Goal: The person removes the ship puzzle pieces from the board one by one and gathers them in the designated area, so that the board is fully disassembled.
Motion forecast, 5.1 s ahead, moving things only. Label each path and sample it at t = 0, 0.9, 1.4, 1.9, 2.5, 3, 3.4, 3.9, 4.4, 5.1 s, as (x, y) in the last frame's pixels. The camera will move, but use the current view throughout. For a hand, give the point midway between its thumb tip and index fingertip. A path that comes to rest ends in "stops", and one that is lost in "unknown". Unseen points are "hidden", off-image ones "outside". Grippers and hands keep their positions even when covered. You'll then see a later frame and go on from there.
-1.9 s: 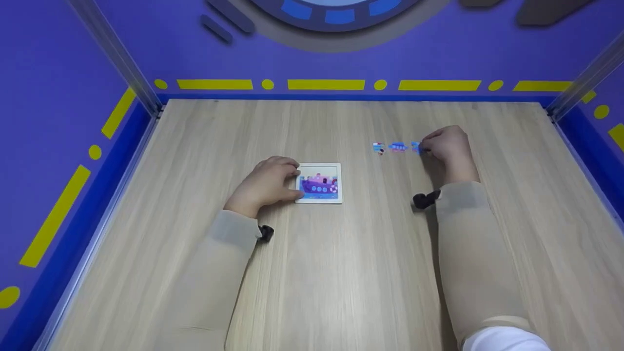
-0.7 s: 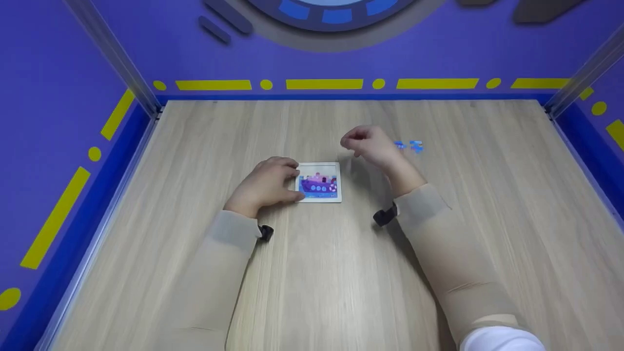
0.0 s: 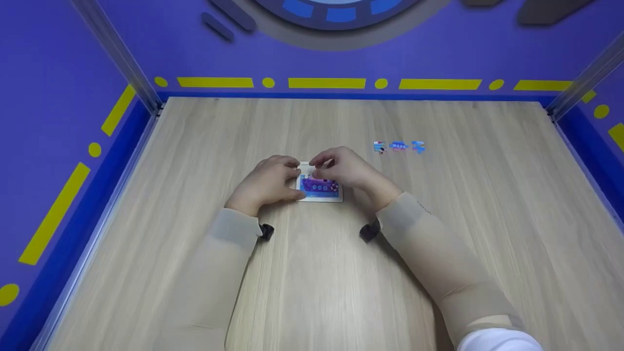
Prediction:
purple and teal ship bow puzzle piece: (308, 181) (309, 180) (308, 182) (309, 179) (348, 169) (374, 167) (383, 165) stops
right hand: (315, 174) (313, 184) (315, 182) (317, 179) (354, 170) (381, 166) (391, 165) (391, 166) (392, 166) (388, 162)

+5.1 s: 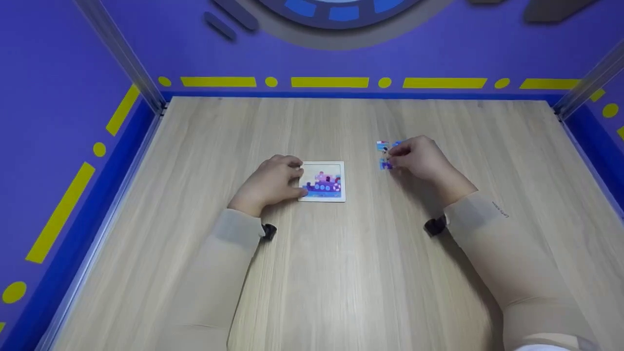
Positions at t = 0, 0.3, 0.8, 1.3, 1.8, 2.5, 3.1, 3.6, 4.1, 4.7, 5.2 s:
right hand: (391, 162) (382, 162) (352, 163) (325, 172) (328, 178) (327, 183) (327, 182) (327, 182) (325, 182) (327, 176) (327, 171)

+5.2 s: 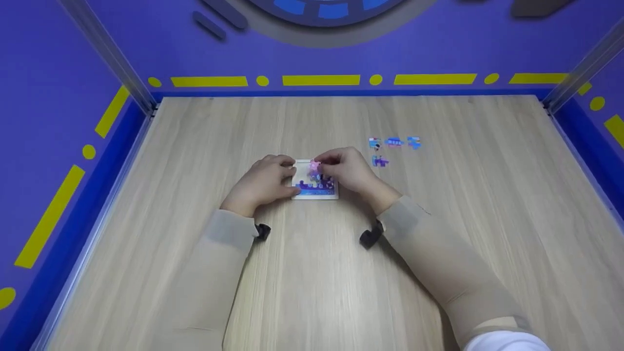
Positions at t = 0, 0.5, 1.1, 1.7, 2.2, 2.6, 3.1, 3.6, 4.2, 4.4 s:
pink pig puzzle piece: (315, 169) (320, 160) (345, 157) (378, 152) (395, 153) (397, 158) stops
right hand: (320, 169) (326, 159) (351, 157) (384, 151) (404, 153) (404, 158) (405, 159) (404, 160) (401, 156) (391, 155)

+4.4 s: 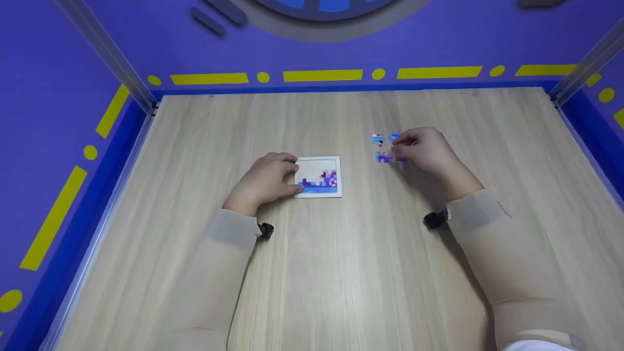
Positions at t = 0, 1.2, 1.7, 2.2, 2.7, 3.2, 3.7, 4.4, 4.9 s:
pink and purple ship stern puzzle piece: (330, 175) (330, 175) (330, 175) (328, 176) (329, 176) (329, 175) (329, 175) (334, 162) (371, 155)
right hand: (394, 151) (335, 164) (330, 171) (331, 177) (331, 179) (331, 179) (329, 177) (339, 163) (376, 159)

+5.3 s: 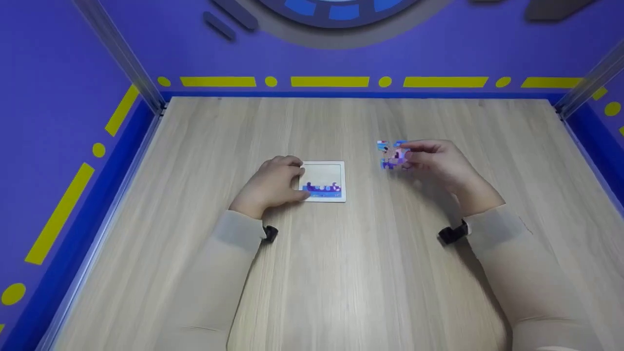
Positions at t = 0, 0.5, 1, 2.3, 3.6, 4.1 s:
pink and purple ship stern puzzle piece: (401, 156) (419, 155) (426, 160) (426, 165) stops
right hand: (405, 155) (426, 154) (433, 160) (432, 165) (422, 156) (392, 149)

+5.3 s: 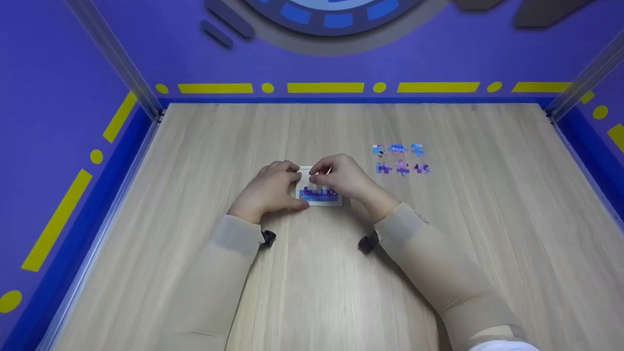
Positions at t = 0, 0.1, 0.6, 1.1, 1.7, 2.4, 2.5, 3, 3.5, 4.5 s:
right hand: (314, 181) (314, 184) (311, 194) (311, 196) (313, 197) (316, 196) (316, 196) (315, 196) (314, 193) (312, 188)

